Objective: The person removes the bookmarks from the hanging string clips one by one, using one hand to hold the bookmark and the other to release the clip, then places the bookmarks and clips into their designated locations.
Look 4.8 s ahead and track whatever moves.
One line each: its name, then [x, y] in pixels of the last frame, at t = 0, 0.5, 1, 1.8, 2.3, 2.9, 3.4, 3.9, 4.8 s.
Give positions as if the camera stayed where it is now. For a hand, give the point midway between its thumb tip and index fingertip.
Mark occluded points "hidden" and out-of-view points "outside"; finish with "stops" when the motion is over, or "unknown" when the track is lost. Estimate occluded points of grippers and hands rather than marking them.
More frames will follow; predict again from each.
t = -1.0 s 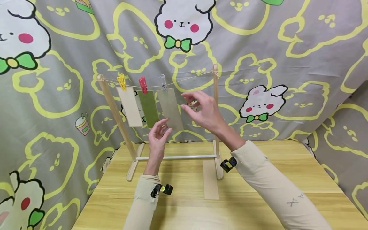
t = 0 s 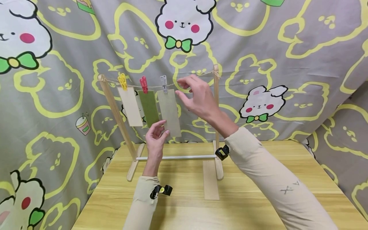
gray plastic clip: [164, 82] [164, 82] [164, 82] [164, 85] [164, 85] [164, 84] [166, 76] [166, 73] [168, 79]
right hand: [176, 87] [171, 81] [167, 77] [161, 74] [161, 75] [162, 73] [164, 65] [165, 63] [167, 70]

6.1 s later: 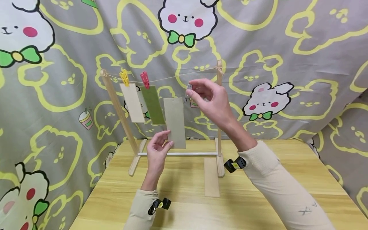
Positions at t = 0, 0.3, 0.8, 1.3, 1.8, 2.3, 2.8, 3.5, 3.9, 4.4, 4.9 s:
gray-green paper bookmark: [175, 123] [175, 125] [176, 130] [178, 132] [175, 133] [179, 134] [183, 135] [184, 136] [184, 136] [187, 138] [188, 141]
gray plastic clip: [189, 93] [192, 98] [199, 104] [204, 109] [213, 119] [222, 126] [232, 132] [237, 140] [238, 141] [245, 141] [249, 142]
left hand: [171, 138] [171, 140] [173, 145] [174, 147] [171, 148] [175, 150] [178, 150] [179, 151] [180, 151] [182, 153] [183, 156]
right hand: [188, 88] [192, 94] [199, 101] [206, 108] [216, 116] [227, 125] [239, 131] [243, 138] [245, 141] [251, 141] [254, 140]

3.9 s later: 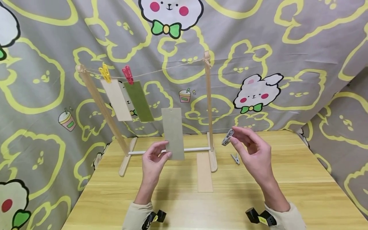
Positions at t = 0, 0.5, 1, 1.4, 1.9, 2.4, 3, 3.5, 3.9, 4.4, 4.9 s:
gray-green paper bookmark: [173, 134] [176, 135] [178, 138] [178, 142] [179, 144] [180, 147] [180, 149] [181, 150] [181, 152] [181, 154] [182, 156]
gray plastic clip: [228, 137] [235, 137] [239, 137] [237, 141] [239, 143] [242, 145] [242, 146] [243, 147] [245, 148] [246, 149] [247, 151]
left hand: [169, 150] [172, 151] [173, 154] [174, 156] [175, 158] [175, 160] [175, 162] [175, 164] [176, 165] stops
right hand: [235, 136] [242, 136] [244, 135] [241, 138] [242, 139] [245, 140] [246, 142] [246, 142] [247, 143] stops

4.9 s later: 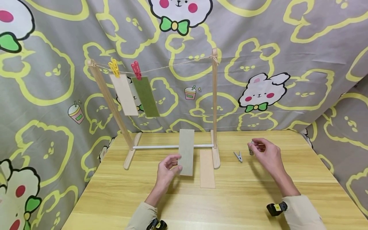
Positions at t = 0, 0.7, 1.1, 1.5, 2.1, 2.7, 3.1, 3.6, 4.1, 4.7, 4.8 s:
gray-green paper bookmark: [186, 152] [187, 156] [188, 159] [190, 162] [191, 166] [191, 168] stops
gray plastic clip: [251, 149] [252, 150] [253, 151] [253, 152] [251, 153] [249, 156] stops
left hand: [181, 163] [182, 168] [183, 170] [184, 172] [186, 175] [186, 177] [187, 179] [187, 177] [184, 176] [179, 167] [179, 166]
right hand: [252, 143] [253, 143] [254, 144] [254, 145] [251, 147] [250, 152] [249, 153] [251, 152] [256, 151] [258, 148] [258, 147]

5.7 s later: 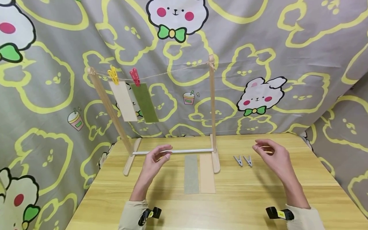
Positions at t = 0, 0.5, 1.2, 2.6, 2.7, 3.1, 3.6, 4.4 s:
left hand: [170, 152] [168, 150] [158, 146] [141, 130] [140, 129] [139, 125] [136, 121] [138, 118]
right hand: [256, 145] [257, 144] [249, 145] [214, 134] [213, 133] [208, 128] [201, 124] [189, 118]

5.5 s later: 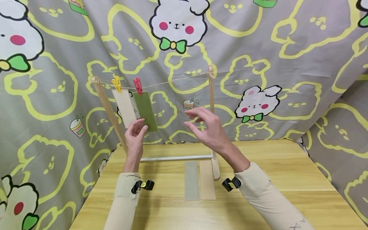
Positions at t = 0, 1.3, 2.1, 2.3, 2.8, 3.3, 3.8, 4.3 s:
right hand: [185, 119] [174, 110] [161, 97] [157, 93] [150, 85] [144, 83] [138, 82] [136, 81]

